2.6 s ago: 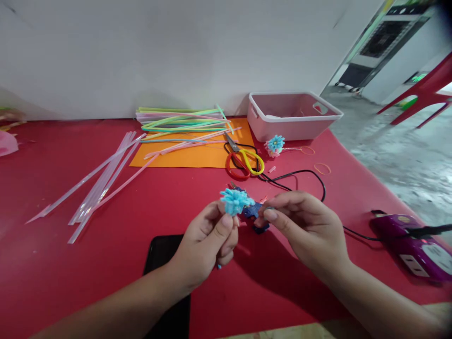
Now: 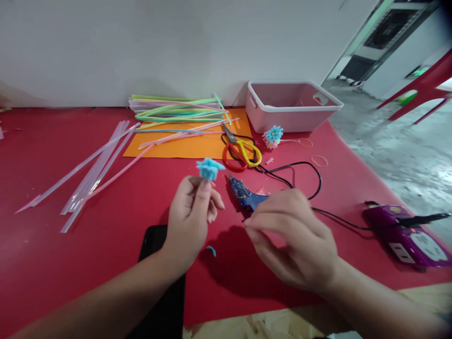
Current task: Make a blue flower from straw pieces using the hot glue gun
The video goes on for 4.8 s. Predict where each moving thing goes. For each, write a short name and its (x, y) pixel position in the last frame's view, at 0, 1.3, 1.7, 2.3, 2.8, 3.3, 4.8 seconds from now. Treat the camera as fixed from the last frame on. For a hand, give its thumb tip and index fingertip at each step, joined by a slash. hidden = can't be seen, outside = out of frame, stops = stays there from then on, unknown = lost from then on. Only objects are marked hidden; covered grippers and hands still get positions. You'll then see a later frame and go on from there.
blue straw flower on a thin stick: (209, 169) (232, 184) (245, 195) (251, 202) (253, 203) (245, 194) (270, 246)
small blue straw piece: (211, 250) hidden (256, 214) (253, 211) (254, 211) hidden hidden
left hand: (211, 182)/(212, 193) (233, 197)/(223, 208) (242, 208)/(233, 221) (245, 220)/(237, 233) (244, 223)/(242, 235) (240, 208)/(237, 220) (255, 231)/(255, 250)
right hand: (251, 230)/(246, 226) (255, 220)/(248, 220) (262, 216)/(265, 221) (260, 208)/(264, 219) (262, 211)/(267, 221) (266, 209)/(257, 202) (241, 259)/(238, 231)

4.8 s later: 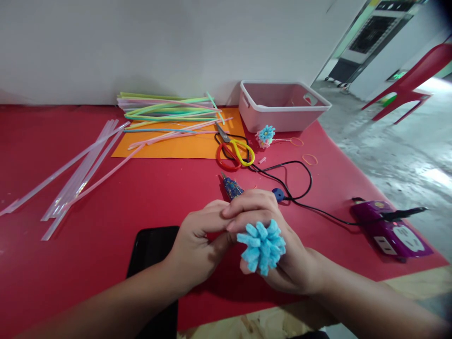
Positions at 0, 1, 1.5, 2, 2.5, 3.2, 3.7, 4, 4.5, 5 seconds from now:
blue straw flower on a thin stick: (262, 247) (233, 197) (244, 198) (205, 175) (215, 180) (217, 179) (219, 192) (211, 186) (195, 173) (192, 171)
dark blue hot glue gun: (234, 190) (234, 190) (234, 190) (234, 190) (234, 190) (234, 190) (234, 190) (234, 190) (245, 201) (241, 207)
left hand: (247, 232)/(248, 250) (250, 218)/(247, 218) (250, 217)/(247, 215) (216, 191)/(214, 192) (229, 198)/(222, 202) (233, 200)/(223, 202) (237, 208)/(225, 211) (230, 203)/(219, 209) (214, 186)/(205, 193) (210, 184)/(202, 191)

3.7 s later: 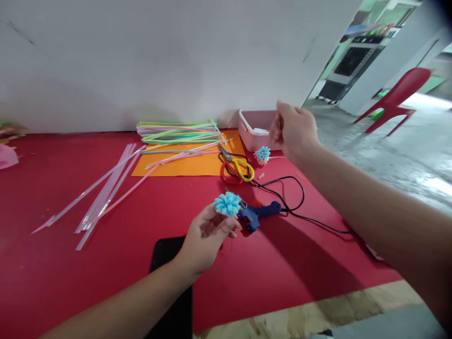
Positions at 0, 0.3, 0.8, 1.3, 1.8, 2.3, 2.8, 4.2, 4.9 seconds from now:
blue straw flower on a thin stick: (228, 204) (222, 200) (207, 189) stops
white tissue: hidden hidden hidden hidden hidden hidden hidden (267, 179) (286, 150)
left hand: (243, 217)/(233, 220) (237, 214)/(228, 219) (223, 200)/(215, 206) (220, 198)/(212, 204) (221, 198)/(211, 203) (220, 198)/(210, 203) (220, 199)/(211, 203) (219, 199)/(210, 204) (213, 202)/(208, 205)
right hand: (275, 104)/(271, 124) (262, 121)/(258, 98) (278, 215)/(258, 212) (267, 219)/(251, 213) (278, 217)/(257, 210) (275, 180)/(265, 179) (292, 171)/(283, 171) (284, 164)/(279, 167) (304, 166)/(297, 160)

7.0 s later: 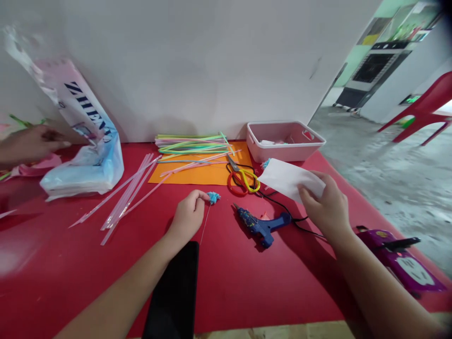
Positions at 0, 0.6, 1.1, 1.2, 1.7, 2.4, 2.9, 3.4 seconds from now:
white tissue: (290, 180) (291, 177) (254, 208) (251, 214) (250, 200) (328, 175) (301, 181) (305, 184)
left hand: (201, 200)/(207, 201) (211, 195)/(209, 200) (236, 221)/(232, 205) (229, 213)/(224, 204) (221, 207)/(217, 204) (211, 210)/(206, 217) (205, 211)/(204, 219) (207, 207)/(202, 219)
right hand: (301, 187)/(304, 176) (300, 186)/(306, 177) (278, 200)/(279, 177) (290, 203)/(290, 169) (276, 201)/(275, 199) (338, 179)/(342, 177) (290, 190)/(295, 198) (288, 201)/(288, 195)

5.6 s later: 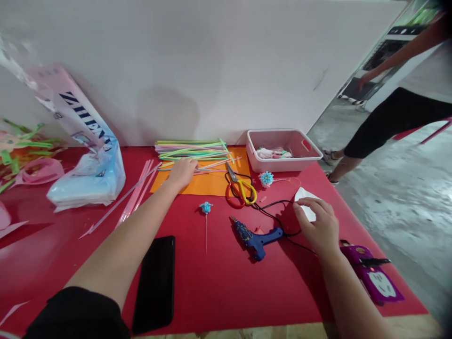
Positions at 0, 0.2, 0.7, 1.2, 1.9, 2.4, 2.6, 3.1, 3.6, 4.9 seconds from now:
dark blue hot glue gun: (255, 240) (255, 240) (255, 240) (255, 240) (256, 207) (256, 208) (236, 225) (233, 229) (233, 229) (241, 238)
long translucent glue stick: (124, 197) (124, 197) (124, 197) (124, 197) (124, 197) (124, 197) (124, 197) (124, 197) (137, 193) (283, 277)
blue straw: (186, 170) (188, 173) (190, 186) stops
left hand: (200, 171)/(199, 164) (200, 168)/(200, 162) (204, 182)/(207, 184) (193, 206)/(210, 199) (199, 223)/(211, 219) (192, 209)/(200, 202) (178, 199)/(182, 191) (142, 192)/(136, 189) (150, 189)/(152, 187) (235, 241)/(243, 232)
right hand: (296, 205)/(295, 204) (297, 204)/(296, 204) (283, 211)/(281, 210) (277, 223)/(271, 221) (257, 227)/(251, 219) (256, 227)/(248, 220) (253, 236)/(241, 218) (255, 236)/(239, 219) (255, 229)/(242, 212) (251, 241)/(247, 231)

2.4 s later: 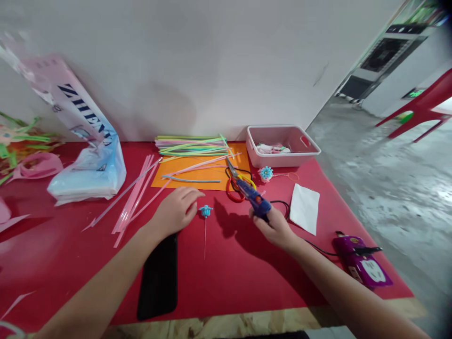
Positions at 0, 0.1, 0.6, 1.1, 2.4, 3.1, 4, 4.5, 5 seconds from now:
dark blue hot glue gun: (256, 201) (237, 218) (233, 221) (233, 221) (242, 229) (230, 223) (241, 228) (248, 227) (257, 225)
long translucent glue stick: (126, 190) (126, 190) (125, 191) (140, 187) (282, 265) (344, 232) (357, 255) (357, 246) (312, 209)
left hand: (194, 202)/(201, 195) (180, 192)/(183, 185) (143, 186)/(137, 183) (152, 183)/(153, 180) (237, 231)/(243, 223) (232, 229)/(232, 218) (238, 231)/(244, 222) (251, 230)/(251, 214) (255, 216)/(257, 205)
right hand: (256, 219)/(248, 212) (252, 228)/(241, 211) (254, 228)/(239, 212) (255, 220)/(243, 204) (252, 232)/(247, 223) (267, 226)/(265, 222) (266, 234)/(267, 234) (260, 227)/(259, 221) (257, 228)/(254, 223)

